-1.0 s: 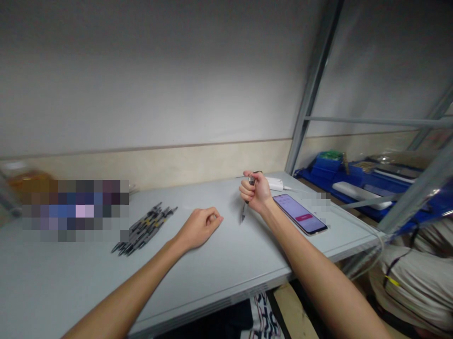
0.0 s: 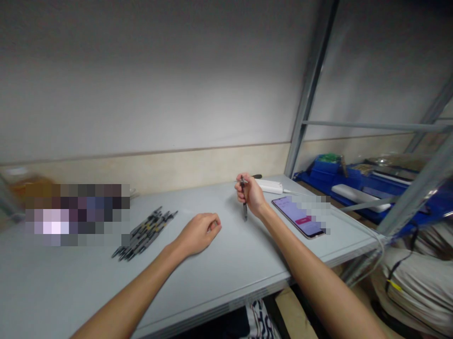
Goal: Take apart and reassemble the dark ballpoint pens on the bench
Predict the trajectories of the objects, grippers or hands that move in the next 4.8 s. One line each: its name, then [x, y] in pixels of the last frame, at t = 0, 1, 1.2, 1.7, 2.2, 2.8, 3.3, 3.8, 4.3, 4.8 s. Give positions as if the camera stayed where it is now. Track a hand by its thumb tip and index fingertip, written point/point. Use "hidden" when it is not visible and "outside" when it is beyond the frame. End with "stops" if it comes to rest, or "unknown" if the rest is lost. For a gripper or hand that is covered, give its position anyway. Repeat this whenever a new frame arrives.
dark ballpoint pen: [244, 200] hidden hidden hidden hidden [276, 215] stops
left hand: [220, 226]/[220, 230] [220, 229]/[220, 232] [220, 229]/[220, 233] [219, 229]/[219, 234] [219, 229]/[219, 233] [184, 218]/[187, 211] [179, 218]/[183, 210] [172, 214]/[179, 209] [171, 214]/[175, 213] [199, 218]/[203, 215]
right hand: [243, 178]/[239, 179] [253, 202]/[249, 199] [258, 202]/[253, 197] [263, 202]/[258, 197] [257, 201]/[250, 197] [242, 205]/[239, 203] [254, 204]/[254, 200] [249, 204]/[249, 201] [241, 207]/[242, 204] [232, 212]/[231, 207]

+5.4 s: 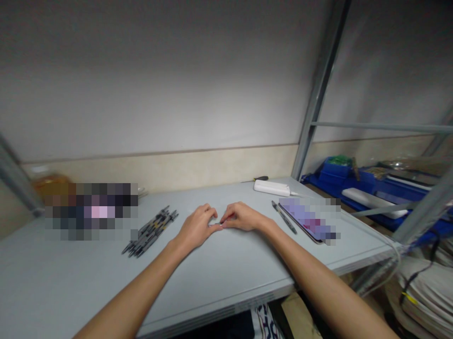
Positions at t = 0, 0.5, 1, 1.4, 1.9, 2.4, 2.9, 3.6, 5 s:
dark ballpoint pen: [216, 224] [222, 216] [221, 209] [225, 217] [218, 216] [223, 210] [222, 209] [220, 203] [220, 193]
left hand: [222, 226]/[217, 220] [211, 218]/[215, 220] [215, 213]/[221, 208] [217, 218]/[220, 218] [210, 221]/[212, 222] [221, 215]/[224, 214] [219, 209]/[221, 214] [211, 202]/[212, 209] [199, 193]/[191, 206]
right hand: [222, 226]/[220, 224] [237, 213]/[236, 212] [228, 214]/[227, 218] [224, 218]/[227, 222] [223, 216]/[222, 217] [229, 210]/[229, 210] [227, 209]/[228, 209] [225, 202]/[227, 202] [237, 188]/[237, 184]

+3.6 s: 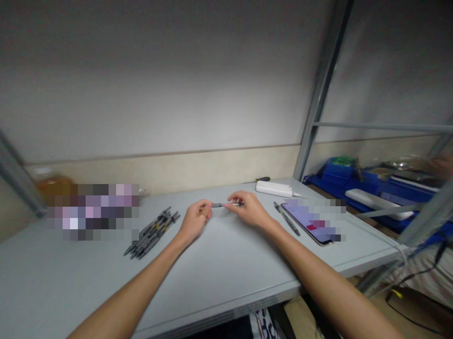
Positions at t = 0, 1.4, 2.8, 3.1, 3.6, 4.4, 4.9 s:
dark ballpoint pen: [222, 204] [222, 195] [221, 197] [223, 199] [225, 199] [220, 197] [221, 197]
left hand: [213, 204]/[214, 211] [201, 194]/[193, 207] [205, 197]/[198, 212] [206, 197]/[204, 212] [211, 200]/[208, 208] [205, 198]/[203, 205] [207, 198]/[203, 207]
right hand: [227, 203]/[229, 203] [239, 189]/[239, 185] [235, 194]/[234, 191] [233, 195]/[231, 191] [237, 186]/[235, 200] [232, 198]/[233, 201] [232, 199]/[231, 191]

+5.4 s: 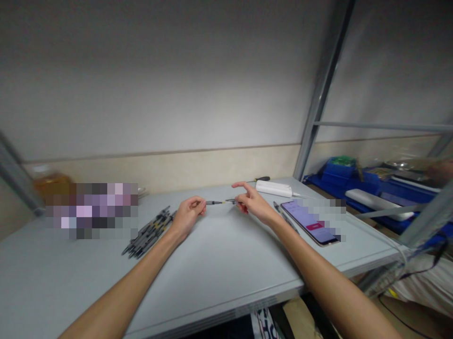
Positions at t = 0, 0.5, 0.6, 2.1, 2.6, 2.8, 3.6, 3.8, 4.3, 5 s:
dark ballpoint pen: [223, 202] [223, 202] [223, 202] [222, 198] [252, 204] stops
left hand: [209, 202]/[207, 206] [207, 201]/[206, 203] [206, 202]/[207, 202] [210, 200]/[208, 200] [217, 207]/[217, 207] [217, 210]/[218, 211] [218, 217]/[220, 219] stops
right hand: [237, 199]/[233, 187] [238, 201]/[234, 192] [238, 201]/[235, 192] [232, 193]/[235, 200] [261, 173]/[257, 185] [260, 178]/[261, 185] [259, 178]/[260, 181] [258, 180]/[260, 181] [254, 181]/[254, 181] [248, 185]/[244, 186]

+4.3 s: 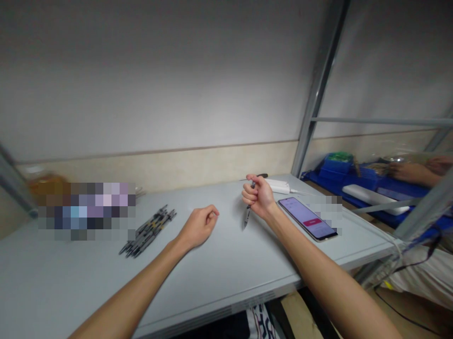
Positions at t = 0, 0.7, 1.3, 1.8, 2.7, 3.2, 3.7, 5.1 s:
dark ballpoint pen: [249, 205] [250, 203] hidden hidden hidden hidden hidden [282, 217]
left hand: [215, 217]/[219, 219] [216, 217]/[220, 219] [218, 220]/[222, 221] [218, 221]/[223, 223] [219, 221]/[223, 225] [218, 221]/[222, 225] [183, 212]/[185, 208] [222, 214]/[226, 208]
right hand: [251, 179]/[251, 179] [245, 183]/[241, 183] [258, 201]/[256, 198] [264, 204]/[259, 200] [267, 200]/[261, 196] [271, 197]/[267, 194] [249, 205]/[248, 204] [218, 214]/[218, 217]

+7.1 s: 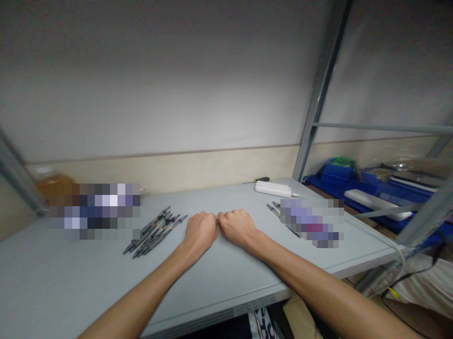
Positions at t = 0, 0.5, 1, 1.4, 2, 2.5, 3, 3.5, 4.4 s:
dark ballpoint pen: [217, 221] [223, 211] [221, 207] [221, 208] [221, 202] [222, 203] [222, 201] [219, 197] [219, 193]
left hand: [209, 221]/[210, 226] [219, 212]/[220, 214] [216, 209]/[217, 207] [213, 208]/[214, 208] [208, 202]/[206, 202] [209, 202]/[207, 203] [207, 201]/[206, 203] [203, 195]/[201, 206] [196, 195]/[196, 201]
right hand: [222, 220]/[222, 222] [229, 211]/[231, 212] [223, 209]/[227, 211] [226, 214]/[225, 209] [230, 202]/[229, 204] [230, 205]/[231, 204] [230, 203]/[230, 199] [233, 198]/[233, 194] [239, 191]/[239, 187]

